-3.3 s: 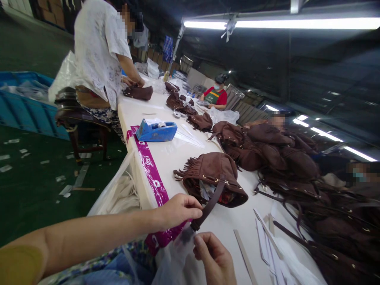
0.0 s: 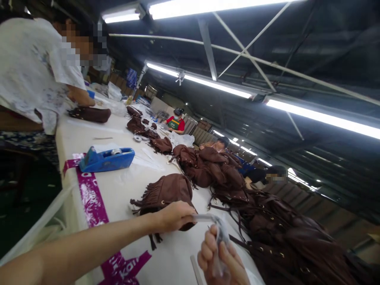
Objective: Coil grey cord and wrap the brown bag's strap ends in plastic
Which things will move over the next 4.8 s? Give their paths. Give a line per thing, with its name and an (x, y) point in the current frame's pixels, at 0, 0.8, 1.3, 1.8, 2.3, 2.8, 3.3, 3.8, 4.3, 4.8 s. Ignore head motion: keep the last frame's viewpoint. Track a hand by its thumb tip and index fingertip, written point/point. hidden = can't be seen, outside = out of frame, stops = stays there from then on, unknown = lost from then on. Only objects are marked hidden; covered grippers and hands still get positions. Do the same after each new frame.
brown fringed bag: (168, 196) (174, 204) (173, 206) (173, 207) (173, 210) (175, 208) (175, 210) (177, 211) (180, 211) (182, 214)
clear plastic sleeve: (217, 228) (202, 204) (197, 209) (195, 213) (194, 215) (194, 214) (195, 217) (196, 230) (197, 247) (184, 243)
left hand: (195, 221)/(199, 228) (194, 214)/(195, 219) (191, 219)/(196, 220) (194, 206)/(194, 223) (190, 213)/(193, 221) (189, 214)/(190, 220) (189, 218)/(190, 221) unknown
right hand: (221, 246)/(213, 233) (205, 197)/(202, 191) (201, 213)/(192, 200) (198, 218)/(190, 207) (194, 219)/(187, 207) (197, 218)/(187, 207) (199, 221)/(187, 209) (219, 234)/(211, 227) (205, 238)/(203, 254) (185, 253)/(176, 264)

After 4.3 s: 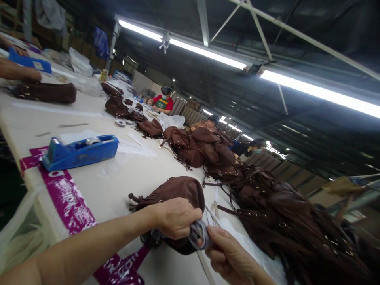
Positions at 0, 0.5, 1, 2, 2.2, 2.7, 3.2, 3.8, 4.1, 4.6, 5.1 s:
brown fringed bag: (177, 199) (181, 204) (180, 215) (184, 217) (183, 216) (183, 210) (180, 208) stops
clear plastic sleeve: (199, 234) (184, 233) (175, 243) (179, 243) (179, 242) (172, 234) (170, 226) stops
tan paper strip: hidden hidden outside outside outside (205, 258) (203, 262) (202, 268) (202, 268) (202, 266) (200, 263)
left hand: (193, 231)/(194, 227) (179, 228)/(187, 230) (173, 260)/(180, 257) (180, 255)/(183, 258) (178, 255)/(181, 258) (173, 239)/(169, 256) (170, 228)/(169, 244) (170, 230)/(169, 246) stops
right hand: (207, 226)/(205, 240) (187, 244)/(177, 254) (170, 261)/(165, 247) (172, 269)/(165, 263) (176, 268)/(166, 265) (205, 262)/(204, 267) (213, 267)/(209, 275) (211, 274)/(207, 282) (211, 274)/(206, 280) (211, 271)/(209, 283) (209, 273)/(207, 279)

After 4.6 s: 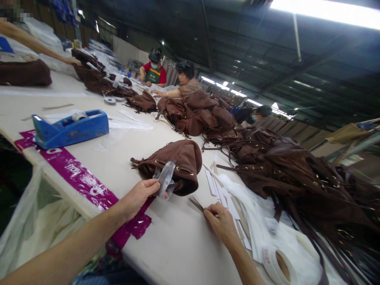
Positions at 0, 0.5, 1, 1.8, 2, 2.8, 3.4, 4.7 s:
clear plastic sleeve: (166, 180) (166, 179) (166, 180) (164, 181) (165, 180) (166, 179) (172, 167) (176, 170)
tan paper strip: (198, 206) (198, 204) (197, 204) (200, 202) (200, 202) (184, 198) (163, 192) (161, 196)
left hand: (164, 183)/(166, 195) (164, 182)/(167, 195) (165, 183)/(166, 195) (163, 182)/(165, 197) (164, 182)/(165, 197) (166, 178)/(168, 191) (171, 166)/(176, 171) (169, 173)/(177, 173)
right hand: (208, 209)/(206, 217) (206, 210)/(204, 214) (207, 211)/(206, 211) (213, 211)/(204, 202) (212, 211)/(203, 202) unknown

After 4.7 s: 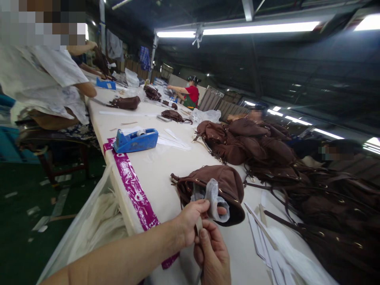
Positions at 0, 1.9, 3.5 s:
left hand: (207, 201)/(216, 205) (206, 202)/(211, 210) (207, 202)/(209, 210)
right hand: (202, 230)/(197, 226) (194, 235)/(189, 231) unknown

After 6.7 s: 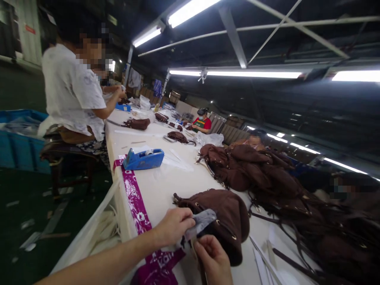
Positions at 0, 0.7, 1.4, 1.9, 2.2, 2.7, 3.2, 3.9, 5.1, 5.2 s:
clear plastic sleeve: (201, 222) (203, 221) (196, 224) (198, 223) (196, 221) (196, 224) (192, 222) (193, 217) (190, 222) (188, 220)
tan paper strip: (194, 247) (196, 236) (188, 230) (186, 214) (187, 210) (189, 214) (191, 213) (194, 213) (190, 221) (188, 220)
left hand: (194, 224)/(195, 230) (191, 225)/(191, 203) (189, 226)/(186, 223) (194, 226)/(192, 225) (188, 223)/(185, 219) (188, 226)/(188, 224) (186, 224)/(188, 224) (188, 221)/(187, 225) (187, 218)/(187, 227) (186, 219)/(186, 228)
right hand: (196, 243)/(202, 251) (197, 228)/(197, 224) (193, 236)/(198, 241) (193, 233)/(196, 239) (194, 232)/(195, 231) (198, 237)/(196, 236) (193, 219)/(193, 224) (195, 216)/(199, 205) (194, 223)/(190, 225) (194, 224)/(190, 226)

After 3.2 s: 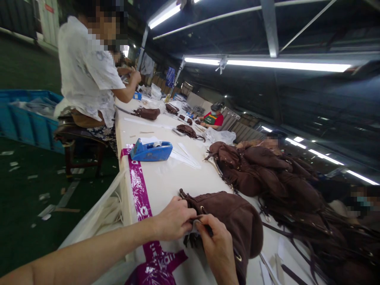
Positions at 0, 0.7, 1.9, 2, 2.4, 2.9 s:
clear plastic sleeve: (197, 224) (198, 218) (194, 223) (192, 222) (193, 224) (195, 233)
tan paper strip: (196, 215) (200, 215) (195, 223) (192, 221) (194, 223) (194, 232)
left hand: (190, 226)/(192, 226) (192, 222)/(191, 226) (191, 219)/(190, 227) (190, 219)/(189, 229) (190, 221)/(188, 229) (190, 234)/(190, 235)
right hand: (198, 222)/(197, 227) (200, 219)/(205, 206) (199, 226)/(194, 227) (199, 227)/(194, 229) (201, 226)/(194, 225) (198, 241)/(191, 231)

